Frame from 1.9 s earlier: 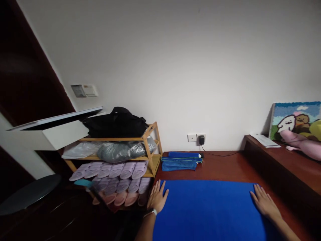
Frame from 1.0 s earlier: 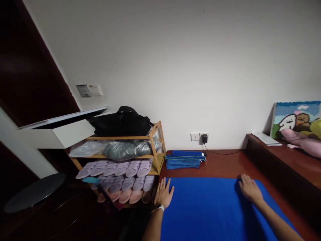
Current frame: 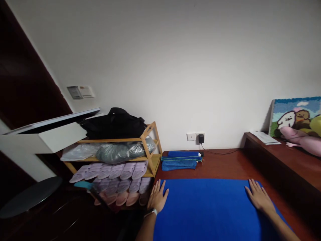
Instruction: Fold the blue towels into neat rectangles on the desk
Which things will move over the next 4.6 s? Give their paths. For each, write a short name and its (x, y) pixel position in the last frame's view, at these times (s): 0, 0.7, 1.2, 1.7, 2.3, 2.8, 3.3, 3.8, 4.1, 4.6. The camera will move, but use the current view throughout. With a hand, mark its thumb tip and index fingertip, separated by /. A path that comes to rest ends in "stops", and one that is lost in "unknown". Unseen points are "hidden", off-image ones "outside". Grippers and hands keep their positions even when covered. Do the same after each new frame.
left hand: (167, 189)/(164, 180) (167, 189)/(164, 181) (167, 191)/(164, 182) (167, 190)/(164, 181) (167, 189)/(164, 181) (167, 189)/(164, 181) (168, 189)/(164, 180) (168, 212)/(169, 199) (170, 223)/(170, 207) (170, 222)/(171, 206)
right hand: (248, 189)/(250, 181) (243, 186)/(247, 180) (176, 194)/(179, 184) (247, 190)/(249, 182) (216, 185)/(218, 176) (207, 190)/(209, 180) (251, 190)/(248, 183) (188, 217)/(190, 200) (187, 222)/(187, 203) (263, 219)/(259, 206)

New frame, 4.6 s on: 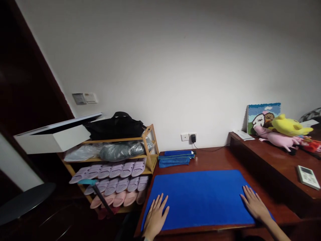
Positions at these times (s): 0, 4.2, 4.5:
blue towel: (203, 197) (171, 201) (175, 203)
right hand: (242, 199)/(240, 191) (157, 176)/(156, 177) (170, 170)/(170, 170)

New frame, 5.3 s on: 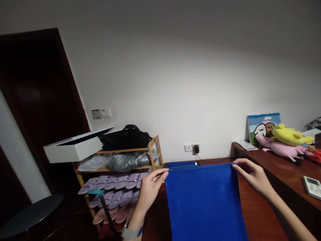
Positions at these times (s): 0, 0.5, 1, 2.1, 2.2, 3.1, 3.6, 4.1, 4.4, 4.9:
blue towel: (205, 204) (215, 203) (206, 199) (200, 209) stops
left hand: (168, 172)/(168, 170) (172, 185)/(173, 183) (181, 172)/(181, 172) (191, 206)/(191, 197) (192, 207)/(190, 196) (211, 193)/(210, 186) (185, 193)/(184, 186) (192, 191)/(192, 184) (210, 194)/(210, 188) (186, 192)/(184, 185)
right hand: (234, 166)/(233, 164) (255, 175)/(256, 172) (214, 163)/(213, 163) (217, 202)/(219, 193) (217, 200)/(217, 192) (215, 192)/(216, 185) stops

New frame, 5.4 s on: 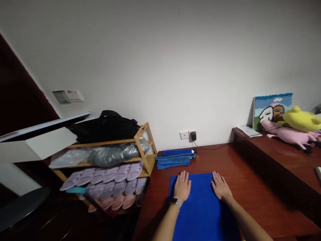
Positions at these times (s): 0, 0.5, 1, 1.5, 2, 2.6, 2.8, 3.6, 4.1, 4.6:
left hand: (191, 181)/(189, 173) (201, 182)/(198, 174) (183, 183)/(179, 176) (197, 184)/(194, 175) (188, 192)/(183, 182) (179, 193)/(173, 185) (190, 194)/(185, 184) (179, 208)/(173, 196) (180, 207)/(173, 195) (222, 216)/(218, 200)
right hand: (211, 181)/(213, 172) (212, 181)/(213, 173) (212, 181)/(213, 172) (210, 183)/(211, 175) (211, 183)/(212, 175) (217, 196)/(217, 185) (216, 195)/(217, 185) (217, 196)/(217, 186) (221, 214)/(220, 200) (222, 215)/(219, 200)

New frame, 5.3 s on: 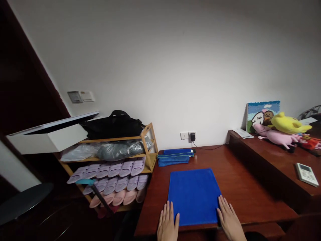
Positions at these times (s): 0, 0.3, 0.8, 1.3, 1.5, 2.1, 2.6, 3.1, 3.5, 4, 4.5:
left hand: (177, 214)/(172, 201) (182, 207)/(177, 196) (203, 202)/(200, 190) (179, 201)/(172, 192) (178, 202)/(171, 192) (205, 191)/(201, 182) (176, 189)/(171, 181) (179, 186)/(173, 179) (206, 184)/(202, 176) (174, 182)/(170, 176) (174, 182)/(169, 176)
right hand: (217, 208)/(216, 197) (217, 209)/(216, 198) (217, 209)/(216, 198) (215, 195)/(214, 186) (212, 190)/(212, 182) (212, 191)/(212, 182) (211, 188)/(212, 180) (209, 181)/(210, 174) (209, 181)/(209, 174) (209, 180)/(210, 174) (207, 174)/(208, 168)

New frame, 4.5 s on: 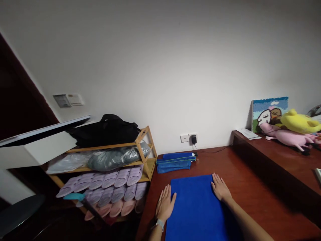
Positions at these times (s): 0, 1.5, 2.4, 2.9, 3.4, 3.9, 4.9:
left hand: (175, 194)/(170, 186) (164, 201)/(161, 193) (163, 198)/(163, 191) (216, 197)/(211, 186) (174, 200)/(169, 190) (173, 199)/(170, 190) (198, 185)/(193, 177)
right hand: (212, 183)/(213, 175) (213, 183)/(213, 175) (216, 194)/(217, 184) (217, 195)/(216, 185) (216, 195)/(216, 185) (212, 183)/(212, 175) (213, 184)/(213, 176)

